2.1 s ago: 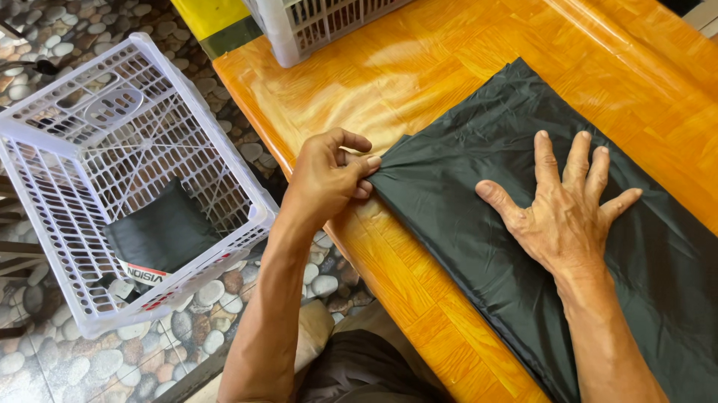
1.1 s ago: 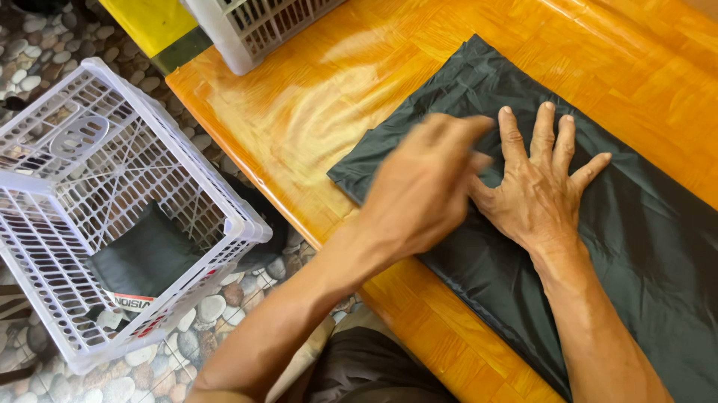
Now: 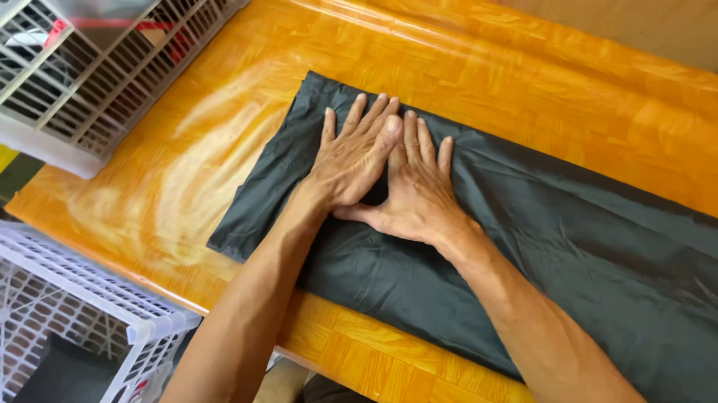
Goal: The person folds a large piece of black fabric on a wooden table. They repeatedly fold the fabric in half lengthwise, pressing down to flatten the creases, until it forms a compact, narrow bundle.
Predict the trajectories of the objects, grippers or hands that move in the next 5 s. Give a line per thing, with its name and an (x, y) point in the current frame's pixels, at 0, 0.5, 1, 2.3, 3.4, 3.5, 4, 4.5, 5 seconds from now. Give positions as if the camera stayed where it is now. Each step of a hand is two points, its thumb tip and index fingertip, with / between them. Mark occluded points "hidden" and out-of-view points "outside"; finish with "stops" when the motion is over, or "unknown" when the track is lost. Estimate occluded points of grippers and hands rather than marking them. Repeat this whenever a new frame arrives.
large black fabric: (533, 257) (527, 268) (520, 267) (521, 268) (568, 275) (553, 274) (528, 261) (519, 263) (512, 264)
left hand: (402, 130)/(397, 104) (442, 208)/(408, 112) (439, 215)/(406, 114) (494, 233)/(475, 168) (619, 302)/(626, 222) (603, 295)/(624, 223) (622, 308)/(627, 223) stops
right hand: (336, 219)/(388, 119) (453, 209)/(514, 154) (486, 233)/(532, 185) (694, 248)/outside (671, 330)/outside (560, 357)/(635, 283) outside outside (658, 317)/(711, 280)

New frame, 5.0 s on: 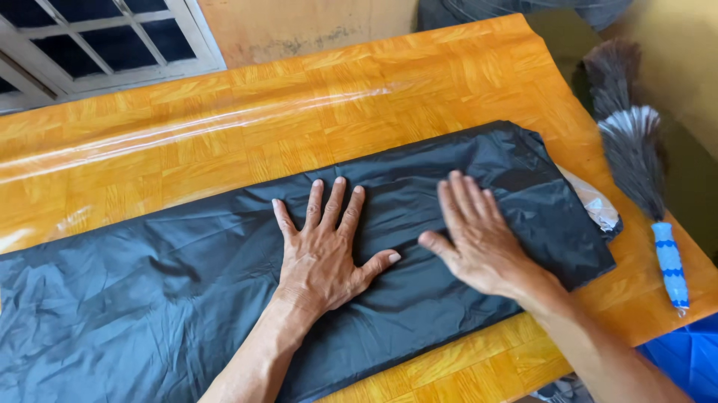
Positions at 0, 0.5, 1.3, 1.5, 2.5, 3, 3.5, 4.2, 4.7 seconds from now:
large black fabric: (314, 280) (314, 278) (322, 279) (321, 279) (322, 279) (341, 270) (342, 268) (318, 273) (323, 274)
left hand: (398, 260)/(361, 194) (398, 261)/(361, 194) (394, 261)/(360, 194) (399, 262)/(363, 195) (394, 260)/(361, 195) (374, 252)/(332, 195) (318, 238)/(300, 195) (226, 242)/(183, 198) (126, 237)/(100, 211)
right hand: (426, 241)/(444, 186) (417, 177)/(447, 139) (349, 229)/(367, 171) (381, 197)/(407, 151) (376, 309)/(391, 234) (382, 324)/(376, 246) (289, 219)/(298, 179) (276, 253)/(284, 191) (277, 252)/(286, 189)

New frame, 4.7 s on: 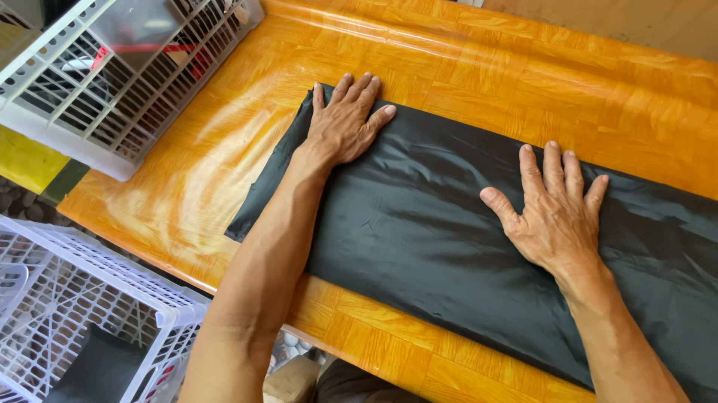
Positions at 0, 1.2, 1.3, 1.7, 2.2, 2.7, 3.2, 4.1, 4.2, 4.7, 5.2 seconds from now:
large black fabric: (510, 246) (516, 249) (516, 245) (512, 246) (521, 241) (537, 254) (552, 263) (597, 238) (580, 228) (508, 235) (507, 237)
left hand: (393, 114)/(379, 86) (486, 350)/(482, 352) (486, 349)/(492, 334) (492, 339)/(482, 347) (487, 327)/(480, 337) (469, 323)/(483, 318) (428, 297)/(450, 284) (496, 129)/(508, 125) (483, 127)/(493, 125) (469, 144)/(472, 143) (486, 146)/(479, 140)
right hand: (487, 201)/(527, 155) (484, 204)/(524, 154) (484, 204)/(524, 154) (484, 204)/(522, 157) (487, 354)/(511, 296) (565, 361)/(548, 326) (579, 357)/(569, 331) outside (713, 169)/(705, 138) (614, 192)/(620, 186) (608, 165)/(633, 177)

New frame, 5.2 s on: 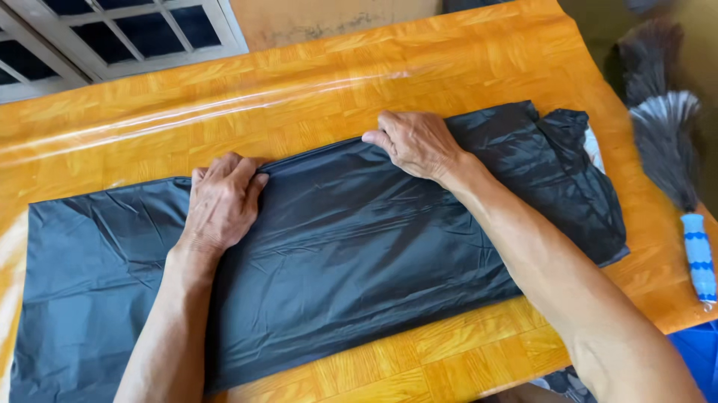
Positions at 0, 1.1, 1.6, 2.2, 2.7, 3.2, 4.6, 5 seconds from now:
large black fabric: (337, 246) (332, 237) (327, 235) (335, 240) (336, 242) (331, 239) (340, 236) (345, 237)
left hand: (269, 184)/(261, 182) (203, 173)/(177, 191) (155, 169)/(138, 200) (197, 185)/(178, 189) (198, 183)/(181, 189) (198, 187)/(182, 190) (147, 178)/(132, 198) (138, 174)/(119, 199)
right hand: (363, 147)/(389, 143) (290, 166)/(313, 164) (291, 166)/(314, 165) (285, 179)/(293, 149) (266, 273)/(257, 218) (405, 226)/(418, 174) (301, 160)/(322, 156) (304, 159)/(327, 156)

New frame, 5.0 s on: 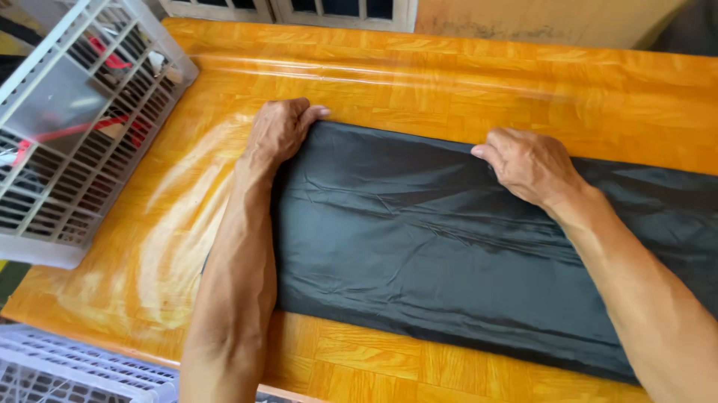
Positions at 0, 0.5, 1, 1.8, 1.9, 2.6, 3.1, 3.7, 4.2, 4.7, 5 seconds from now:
large black fabric: (482, 246) (487, 247) (502, 248) (481, 294) (479, 295) (479, 294) (477, 295) (461, 296) (462, 295) (470, 297) (458, 297)
left hand: (328, 115)/(303, 129) (542, 346)/(506, 284) (544, 359)/(510, 268) (495, 377)/(476, 312) (481, 368)/(464, 311) (475, 360)/(455, 312) (472, 361)/(454, 311) (371, 361)/(365, 281) (267, 253)/(261, 239) (265, 265)/(271, 246) (272, 265)/(266, 245)
right hand: (476, 157)/(499, 162) (475, 156)/(505, 164) (504, 172)/(504, 162) (504, 330)/(491, 333) (500, 331)/(488, 334) (503, 346)/(487, 347) (502, 351)/(489, 358) (509, 339)/(487, 354) (511, 341)/(486, 351) (500, 343)/(483, 354) (511, 369)/(488, 357)

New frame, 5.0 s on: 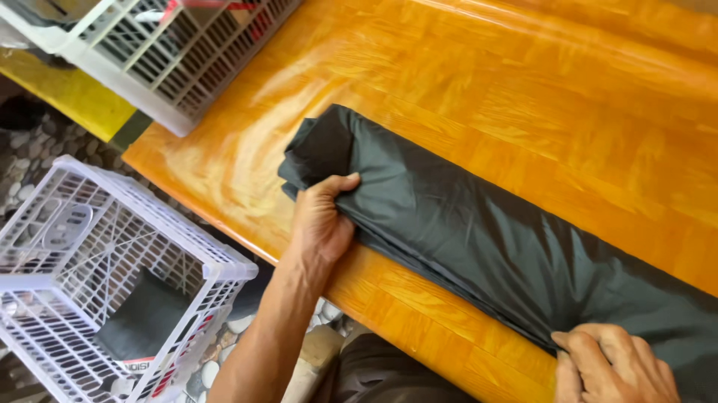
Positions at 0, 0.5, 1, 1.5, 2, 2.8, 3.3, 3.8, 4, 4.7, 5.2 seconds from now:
large black fabric: (550, 274) (522, 259) (526, 278) (509, 265) (516, 269) (529, 270) (614, 310) (603, 305) (614, 310) (594, 308) (606, 312)
left hand: (359, 187)/(356, 167) (355, 187)/(349, 167) (362, 186)/(347, 168) (306, 167)/(265, 122) (361, 194)/(370, 176) (382, 193)/(375, 148) (419, 214)/(386, 151) (555, 387)/(616, 284) (554, 371)/(614, 303) (547, 370)/(611, 306) (544, 375)/(604, 309)
right hand: (579, 364)/(556, 344) (550, 337)/(568, 317) (359, 171)/(364, 136) (355, 188)/(365, 141) (366, 195)/(363, 146) (391, 203)/(405, 150) (515, 275)/(559, 223) (564, 371)/(602, 333) outside (575, 391)/(619, 354) outside

